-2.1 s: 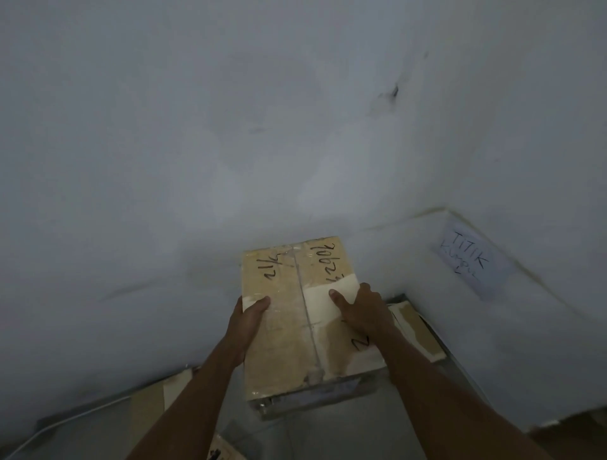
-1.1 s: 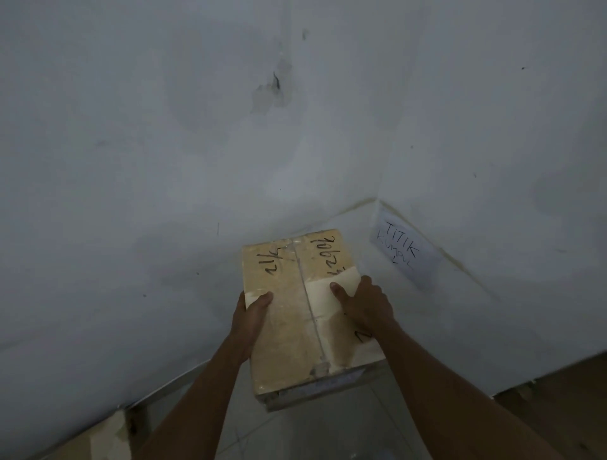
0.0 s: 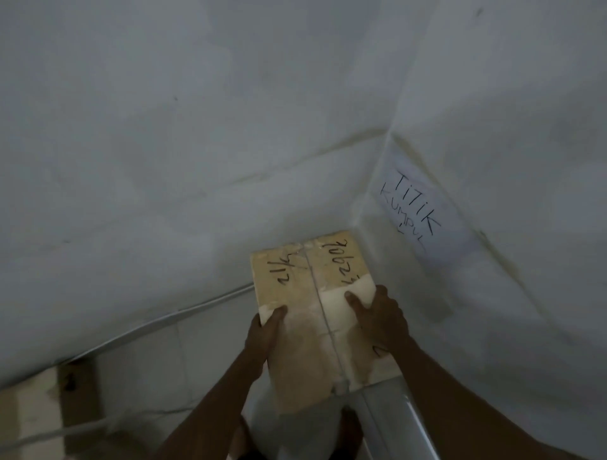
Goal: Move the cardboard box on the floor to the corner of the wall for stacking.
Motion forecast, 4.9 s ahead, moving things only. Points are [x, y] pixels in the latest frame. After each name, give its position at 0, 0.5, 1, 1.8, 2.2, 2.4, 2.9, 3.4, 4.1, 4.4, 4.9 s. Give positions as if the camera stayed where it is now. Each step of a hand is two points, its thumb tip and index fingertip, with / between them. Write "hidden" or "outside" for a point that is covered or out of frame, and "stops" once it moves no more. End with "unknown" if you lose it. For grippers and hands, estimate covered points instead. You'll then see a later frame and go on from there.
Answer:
taped cardboard box with handwritten numbers: [322, 321] [333, 304] [331, 299] [341, 282] [332, 278] stops
left hand: [287, 304]/[283, 311] [310, 298]/[300, 302] [313, 295]/[304, 299] [321, 282]/[312, 285] [303, 254]/[286, 246] [290, 245]/[272, 232] [222, 230]/[195, 207] [23, 303]/outside outside outside outside
right hand: [349, 293]/[375, 289] [349, 287]/[367, 279] [336, 290]/[365, 272] [351, 273]/[378, 257] [339, 248]/[358, 236] [326, 240]/[344, 225] [252, 203]/[283, 168] [86, 250]/[153, 175] outside outside outside

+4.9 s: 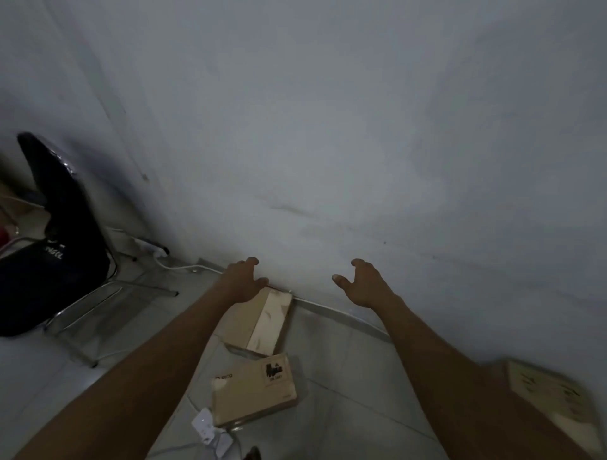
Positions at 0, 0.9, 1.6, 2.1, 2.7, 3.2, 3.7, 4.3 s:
brown and cream two-tone cardboard box: [258, 321] [258, 321] [258, 321] [257, 326] [259, 327] [265, 317] [278, 309] [288, 285]
left hand: [266, 281]/[253, 262] [228, 265]/[219, 259] [235, 295]/[224, 292] [244, 303]/[230, 305] [247, 309]/[236, 321] [248, 303]/[237, 312] [255, 291]/[242, 302] [249, 262]/[239, 272]
right hand: [332, 276]/[354, 260] [294, 268]/[312, 269] [278, 302]/[293, 298] [277, 311]/[292, 316] [283, 315]/[287, 317] [289, 304]/[293, 305] [306, 290]/[308, 293] [325, 253]/[328, 266]

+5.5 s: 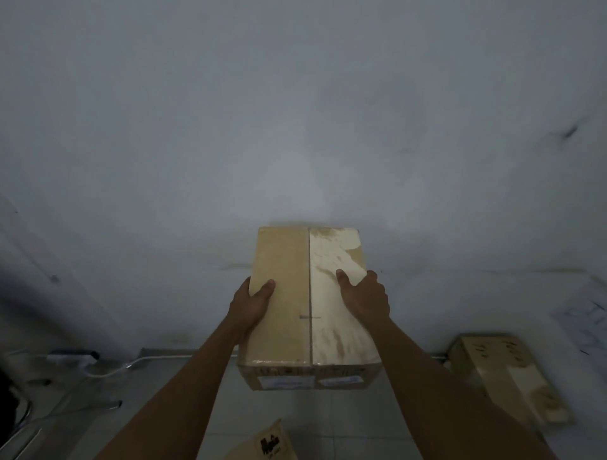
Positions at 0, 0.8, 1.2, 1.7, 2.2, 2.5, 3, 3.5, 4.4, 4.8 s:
brown and cream two-tone cardboard box: [310, 299] [410, 310] [416, 295] [471, 304] [538, 320] [547, 322] [547, 357] [536, 367] [535, 364] [523, 359]
left hand: [272, 277]/[264, 279] [378, 285]/[359, 287] [387, 266]/[371, 267] [444, 275]/[423, 274] [510, 290]/[480, 292] [522, 294]/[490, 295] [522, 336]/[493, 333] [515, 355]/[489, 349] [516, 358]/[484, 351] [511, 319]/[486, 308]
right hand: [339, 270]/[368, 276] [443, 280]/[465, 290] [452, 271]/[475, 283] [508, 282]/[531, 297] [574, 292]/[595, 306] [578, 298]/[599, 310] [570, 338]/[588, 338] [548, 347]/[568, 347] [540, 347]/[561, 336] [532, 318]/[545, 306]

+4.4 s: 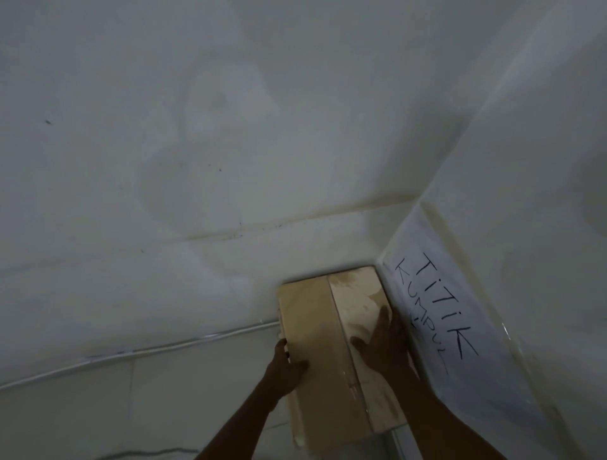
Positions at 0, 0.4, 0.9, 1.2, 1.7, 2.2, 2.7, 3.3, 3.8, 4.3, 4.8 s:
brown and cream two-tone cardboard box: [346, 356] [340, 343] stops
left hand: [309, 363]/[285, 343] [273, 319]/[248, 296] [75, 275]/[61, 236] outside outside outside unknown
right hand: [351, 333]/[388, 304] [317, 305]/[352, 271] [158, 286]/[229, 228] outside/[66, 187] outside outside outside outside outside outside outside

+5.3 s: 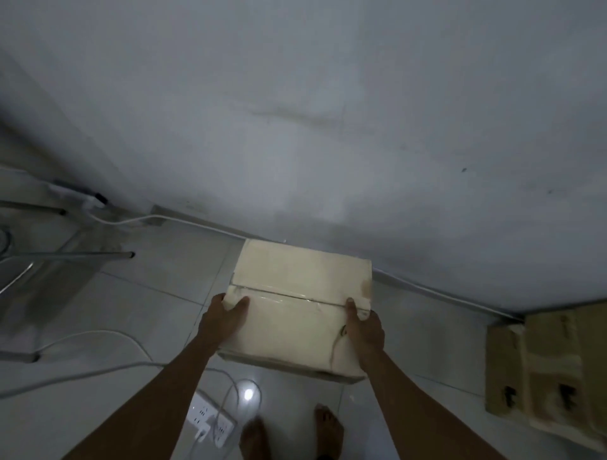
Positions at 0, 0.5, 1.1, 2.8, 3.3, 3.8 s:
PICO cardboard box with battery warning label: [297, 306] [340, 285] [546, 330] hidden hidden hidden
left hand: [249, 296]/[228, 298] [258, 244]/[234, 252] [518, 243]/[423, 231] unknown
right hand: [352, 299]/[356, 314] [457, 292]/[447, 317] outside unknown

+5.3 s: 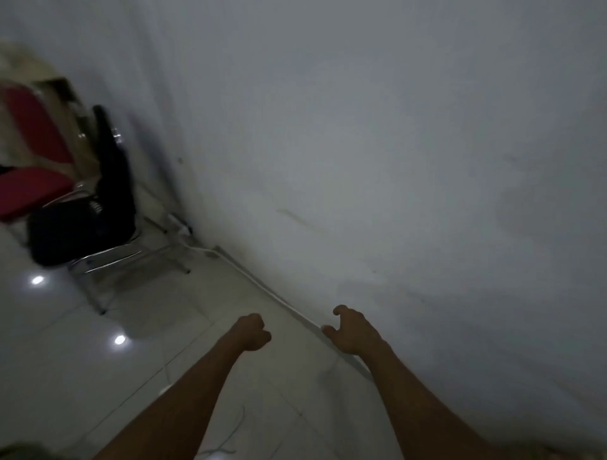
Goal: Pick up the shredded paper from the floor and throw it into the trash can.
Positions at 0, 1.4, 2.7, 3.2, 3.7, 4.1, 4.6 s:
left hand: [271, 329]/[260, 322] outside outside outside outside outside outside
right hand: [322, 325]/[336, 308] outside outside outside outside outside unknown

